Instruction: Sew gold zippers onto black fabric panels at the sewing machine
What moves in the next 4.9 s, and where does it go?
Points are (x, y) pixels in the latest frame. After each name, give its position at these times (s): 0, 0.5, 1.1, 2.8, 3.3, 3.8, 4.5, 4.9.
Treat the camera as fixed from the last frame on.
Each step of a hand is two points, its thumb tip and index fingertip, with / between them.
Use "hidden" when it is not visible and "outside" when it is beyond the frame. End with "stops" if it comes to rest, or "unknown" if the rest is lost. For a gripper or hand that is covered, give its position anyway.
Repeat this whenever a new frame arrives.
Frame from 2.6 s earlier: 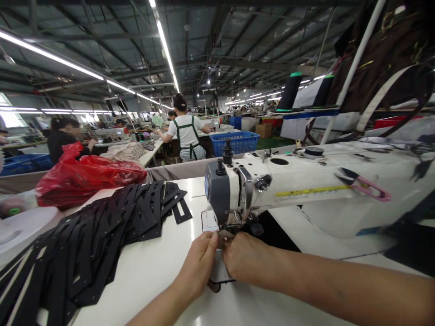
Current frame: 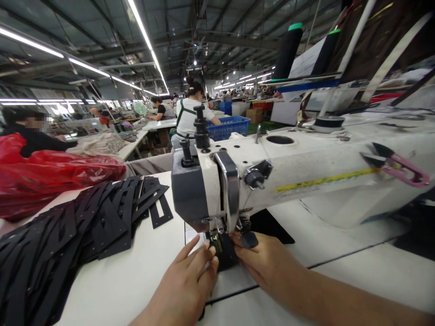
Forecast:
black fabric panel with gold zipper: (248, 231) (249, 226) (248, 224) hidden (267, 273) (279, 286) (267, 299) (265, 297)
left hand: (212, 271)/(222, 264) (212, 255)/(219, 253) (209, 251)/(215, 253) unknown
right hand: (239, 250)/(228, 257) (236, 238)/(230, 248) (237, 237)/(230, 246) unknown

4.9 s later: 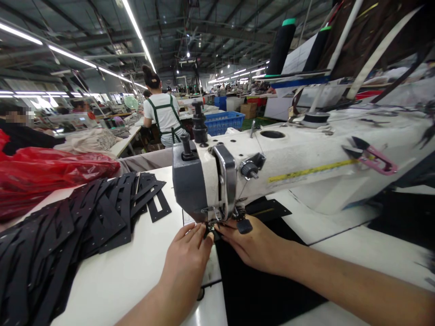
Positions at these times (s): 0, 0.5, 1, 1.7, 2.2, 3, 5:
black fabric panel with gold zipper: (258, 276) (256, 273) (252, 268) (258, 268) (235, 301) (247, 278) (256, 271)
left hand: (210, 240)/(214, 238) (207, 237)/(212, 237) (205, 234)/(210, 238) (205, 234)/(209, 237) (209, 308)/(216, 283) (216, 266)/(222, 251) (208, 257)/(212, 265)
right hand: (227, 234)/(218, 240) (226, 233)/(219, 239) (225, 233)/(218, 238) (225, 234)/(220, 230) outside (272, 281)/(258, 271) unknown

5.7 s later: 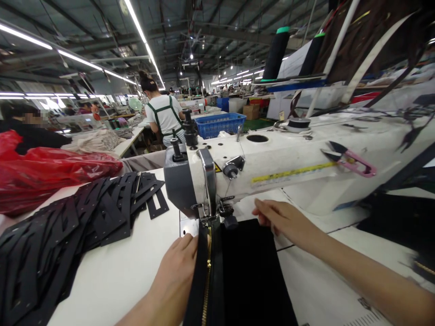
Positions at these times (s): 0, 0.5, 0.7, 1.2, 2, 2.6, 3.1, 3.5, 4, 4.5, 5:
black fabric panel with gold zipper: (238, 276) (261, 275) (256, 271) (246, 277) (248, 288) (252, 279) (248, 271) (248, 271) (248, 272) (255, 276) (241, 258)
left hand: (200, 250)/(209, 253) (198, 256)/(205, 255) (199, 257)/(206, 256) (201, 248)/(210, 250) (206, 253)/(215, 246) (202, 248)/(213, 242) (197, 261)/(212, 246) (204, 273)/(218, 262) (209, 291)/(221, 281) outside/(239, 312) (213, 272)/(200, 295)
right hand: (253, 208)/(254, 217) (246, 211)/(248, 213) (249, 214)/(245, 212) (223, 250)/(210, 233) (223, 252)/(212, 236) (222, 244)/(209, 233) (228, 279)/(211, 256) (231, 288)/(214, 274) (226, 283)/(221, 275) outside (236, 288)/(228, 279)

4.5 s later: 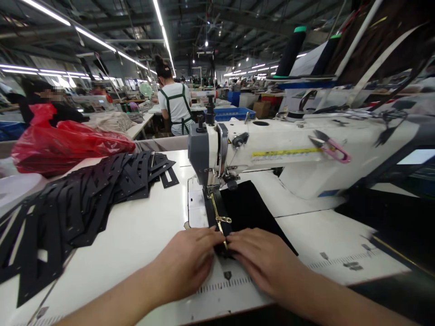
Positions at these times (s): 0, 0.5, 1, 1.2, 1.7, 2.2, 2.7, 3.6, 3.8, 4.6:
black fabric panel with gold zipper: (245, 222) (236, 205) (239, 203) (237, 202) (243, 224) (242, 219) (238, 210) (228, 209) stops
left hand: (210, 257)/(230, 241) (215, 213)/(205, 224) (211, 214)/(210, 217) (210, 210)/(209, 216) (212, 263)/(230, 258) (215, 242)/(218, 223) (217, 239)/(214, 223) (207, 210)/(214, 206) stops
right hand: (240, 252)/(226, 252) (230, 221)/(226, 218) (242, 213)/(233, 221) (248, 211)/(238, 217) (227, 249)/(221, 257) (225, 245)/(218, 250) (223, 222)/(213, 208) (218, 196)/(209, 195) (219, 192)/(213, 195) unknown

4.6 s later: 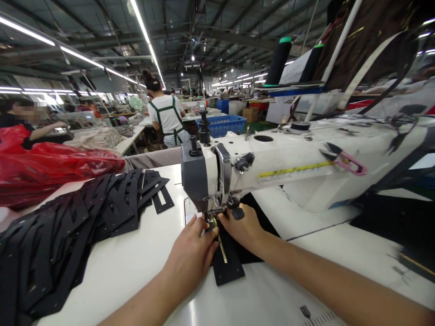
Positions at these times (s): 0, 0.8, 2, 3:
black fabric panel with gold zipper: (239, 240) (246, 228) (233, 219) (227, 219)
left hand: (213, 243)/(220, 235) (213, 248)/(219, 235) (211, 237)/(216, 233) (208, 224)/(208, 234)

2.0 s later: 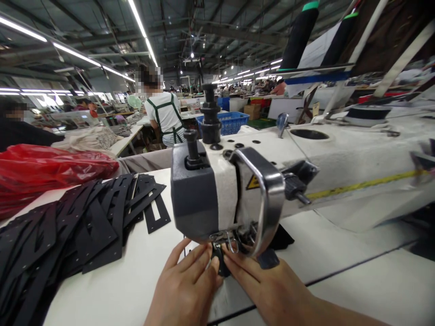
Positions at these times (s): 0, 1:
left hand: (219, 274)/(226, 266) (214, 255)/(214, 267)
right hand: (242, 269)/(221, 262) (232, 256)/(219, 259)

